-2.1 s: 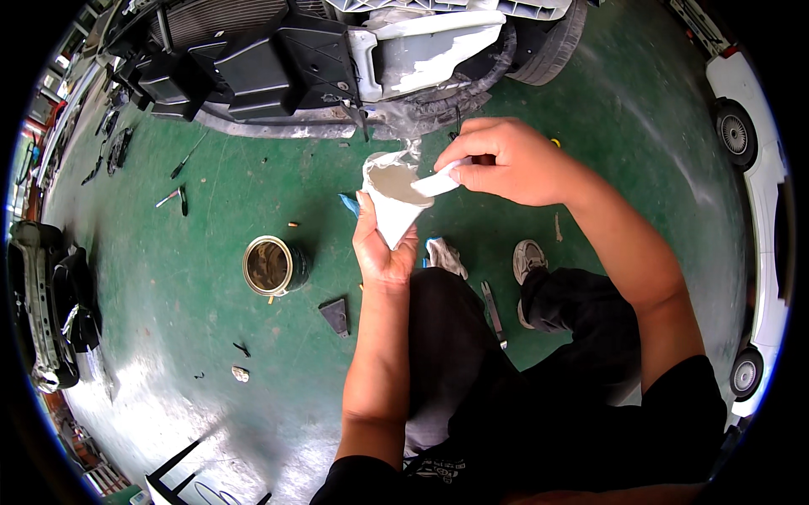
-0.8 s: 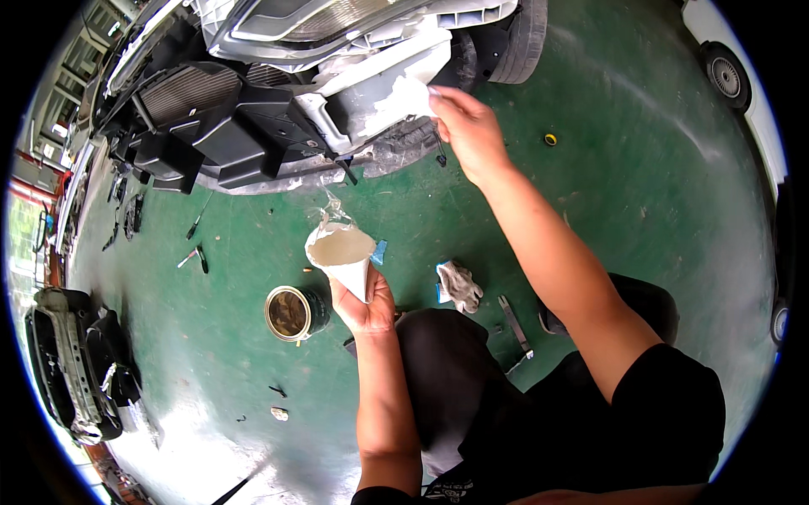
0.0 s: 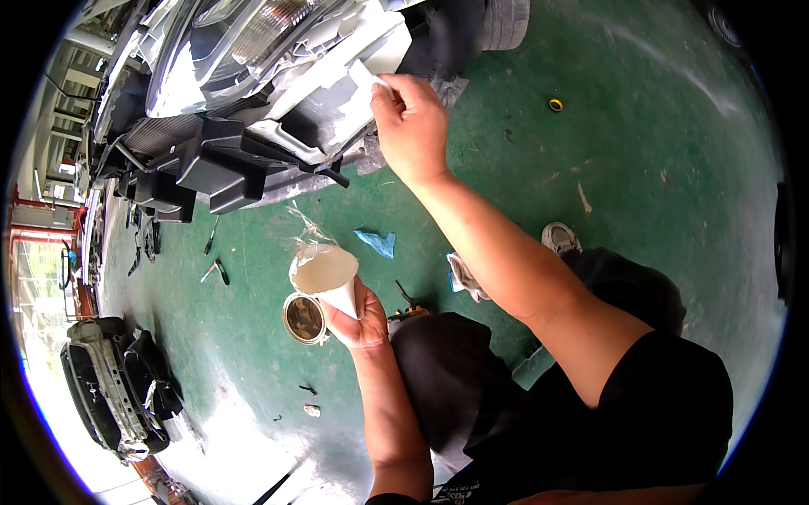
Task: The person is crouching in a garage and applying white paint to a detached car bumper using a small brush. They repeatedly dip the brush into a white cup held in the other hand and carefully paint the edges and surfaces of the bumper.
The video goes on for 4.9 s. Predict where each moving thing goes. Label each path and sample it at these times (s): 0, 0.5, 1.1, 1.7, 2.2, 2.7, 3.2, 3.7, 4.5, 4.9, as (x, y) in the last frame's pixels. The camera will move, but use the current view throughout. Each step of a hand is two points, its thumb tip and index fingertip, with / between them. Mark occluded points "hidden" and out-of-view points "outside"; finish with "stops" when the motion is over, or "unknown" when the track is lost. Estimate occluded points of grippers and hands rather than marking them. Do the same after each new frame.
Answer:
white conical paper paint cup: (329, 276) (310, 288) (309, 281) (314, 276) (313, 276) (314, 276) (314, 279) (318, 276) (322, 270) (325, 267)
small folded white paint applicator: (365, 78) (361, 83) (314, 101) (299, 110) (321, 100) (307, 106) (321, 112) (309, 103) (361, 90) (391, 42)
left hand: (320, 283)/(323, 275) (313, 294)/(318, 304) (316, 286)/(322, 298) (321, 279)/(328, 292) (321, 281)/(326, 292) (320, 281)/(326, 292) (319, 284)/(326, 294) (324, 277)/(332, 282) stops
right hand: (375, 89)/(381, 82) (368, 87)/(374, 84) (322, 114)/(324, 111) (313, 115)/(308, 112) (332, 105)/(328, 114) (319, 100)/(311, 104) (332, 110)/(326, 116) (318, 106)/(316, 104) (370, 96)/(364, 93) (396, 53)/(394, 48)

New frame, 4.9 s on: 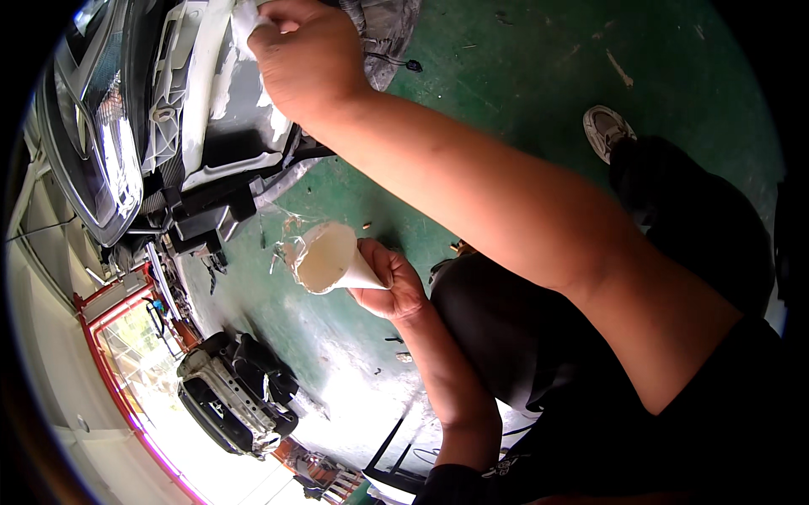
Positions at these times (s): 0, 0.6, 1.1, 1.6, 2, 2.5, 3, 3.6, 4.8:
white conical paper paint cup: (334, 260) (331, 263) (337, 256) (337, 251) (339, 248) (343, 241) (343, 246) (342, 251) (338, 257)
small folded white paint applicator: (248, 23) (218, 129) (225, 107) (246, 20) (254, 2) outside (322, 30) (322, 97) (303, 132)
left hand: (339, 262)/(349, 271) (338, 260)/(346, 265) (341, 256)/(353, 267) (343, 253)/(352, 262) (344, 251)/(353, 258) (349, 243)/(357, 251) (346, 252)/(355, 254) (345, 255)/(356, 257) (344, 260)/(353, 264)
right hand: (259, 30)/(260, 23) (237, 124)/(229, 122) (230, 98)/(233, 94) (255, 10)/(255, 3) outside outside (338, 39)/(331, 24) (331, 108)/(328, 93) (314, 141)/(311, 128)

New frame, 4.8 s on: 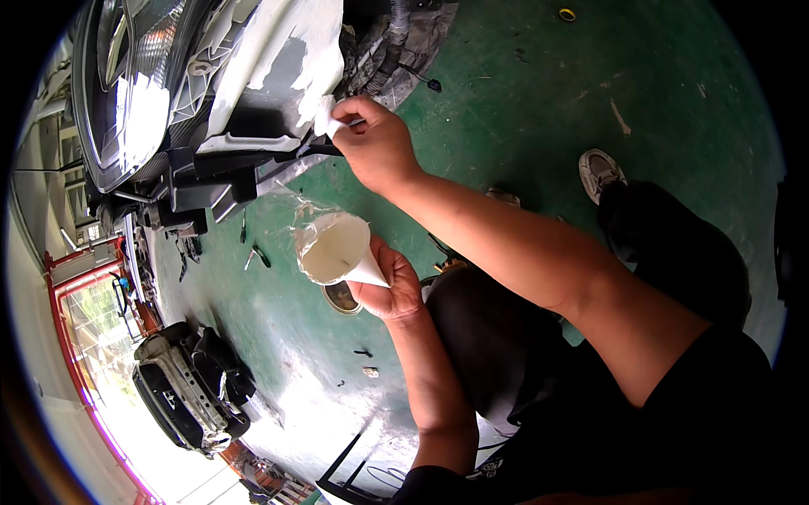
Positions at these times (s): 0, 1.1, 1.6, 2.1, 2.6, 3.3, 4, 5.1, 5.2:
small folded white paint applicator: (327, 119) (330, 129) (334, 126) (325, 121) (352, 105) (339, 101) (359, 45) (322, 110) (340, 75)
right hand: (336, 130)/(335, 117) (332, 138)/(330, 133) (336, 132)/(333, 131) (319, 127)/(319, 125) (352, 111)/(349, 110) (349, 93)/(346, 94) (370, 59)/(369, 40) (351, 112)/(338, 98) (361, 82)/(352, 63)

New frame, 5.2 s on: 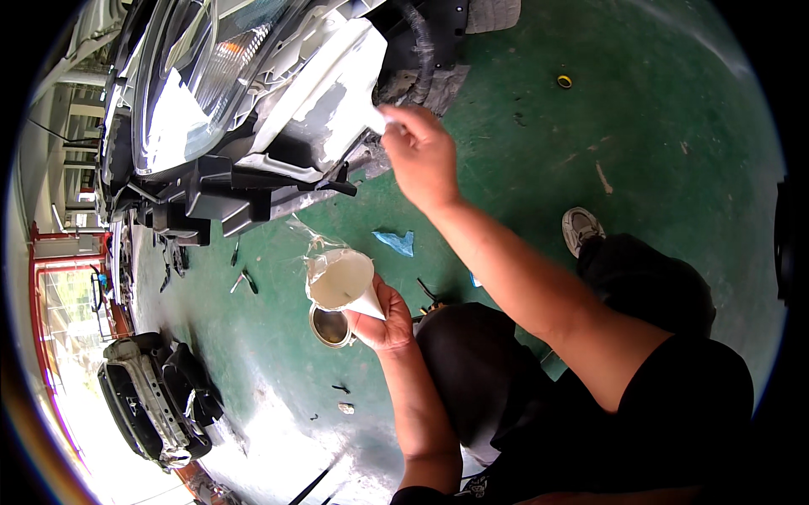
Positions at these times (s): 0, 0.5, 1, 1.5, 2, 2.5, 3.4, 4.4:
white conical paper paint cup: (343, 283) (346, 275) (348, 276) (355, 266) stops
small folded white paint applicator: (372, 119) (339, 101) (388, 50) (388, 91) (393, 77) (403, 87) (389, 80) (393, 69)
left hand: (340, 287)/(348, 283) (341, 282)/(345, 267) (344, 279)/(353, 281) (351, 272)/(360, 273) (349, 275)/(359, 278) (351, 270)/(360, 271) stops
right hand: (388, 128)/(383, 110) (351, 115)/(348, 100) (396, 66)/(397, 47) (398, 101)/(396, 86) (405, 81)/(402, 72) (415, 85)/(410, 84) (391, 73)/(390, 74) (395, 62)/(391, 64)

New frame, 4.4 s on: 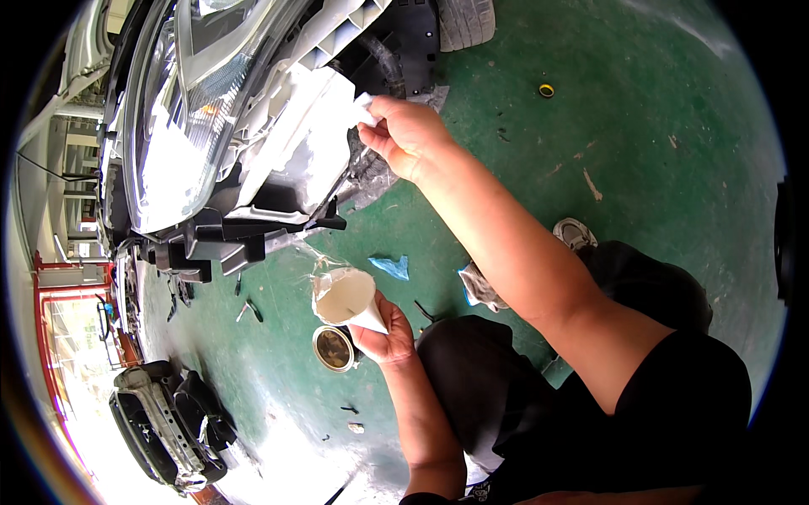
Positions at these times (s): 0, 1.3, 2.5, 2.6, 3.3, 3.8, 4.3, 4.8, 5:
small folded white paint applicator: (363, 111) (359, 70) (362, 80) (356, 83) (370, 81) (335, 84) (320, 93) (298, 138) (361, 74)
right hand: (364, 104)/(361, 106) (377, 70)/(368, 61) (376, 92)/(373, 74) (369, 98)/(366, 79) (378, 98)/(377, 79) (346, 107)/(346, 83) (342, 123)/(335, 94) (327, 142)/(304, 127) (380, 84)/(368, 65)

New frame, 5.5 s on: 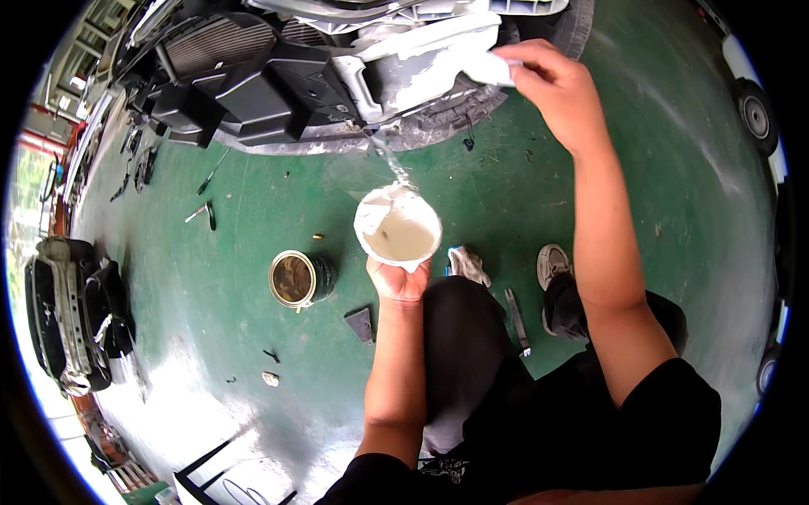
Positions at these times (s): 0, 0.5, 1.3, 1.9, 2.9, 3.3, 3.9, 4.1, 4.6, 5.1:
white conical paper paint cup: (398, 227) (417, 217) (414, 226) (408, 211) (380, 209) stops
small folded white paint applicator: (489, 69) (434, 236) (442, 210) (447, 193) (503, 38) (466, 52) (428, 54) (404, 63) (482, 37) (494, 45)
left hand: (367, 235)/(384, 208) (384, 215)/(407, 183) (388, 218)/(409, 187) (383, 212)/(392, 194) (370, 216)/(374, 205) (372, 216)/(375, 204) (369, 218)/(375, 205) stops
right hand: (511, 73)/(499, 59) (477, 236)/(442, 233) (438, 235)/(420, 237) (467, 182)/(451, 175) (519, 39)/(516, 30) (482, 54)/(483, 45) (440, 61)/(439, 43) (425, 74)/(424, 57) (491, 49)/(495, 42) (501, 56)/(507, 47)

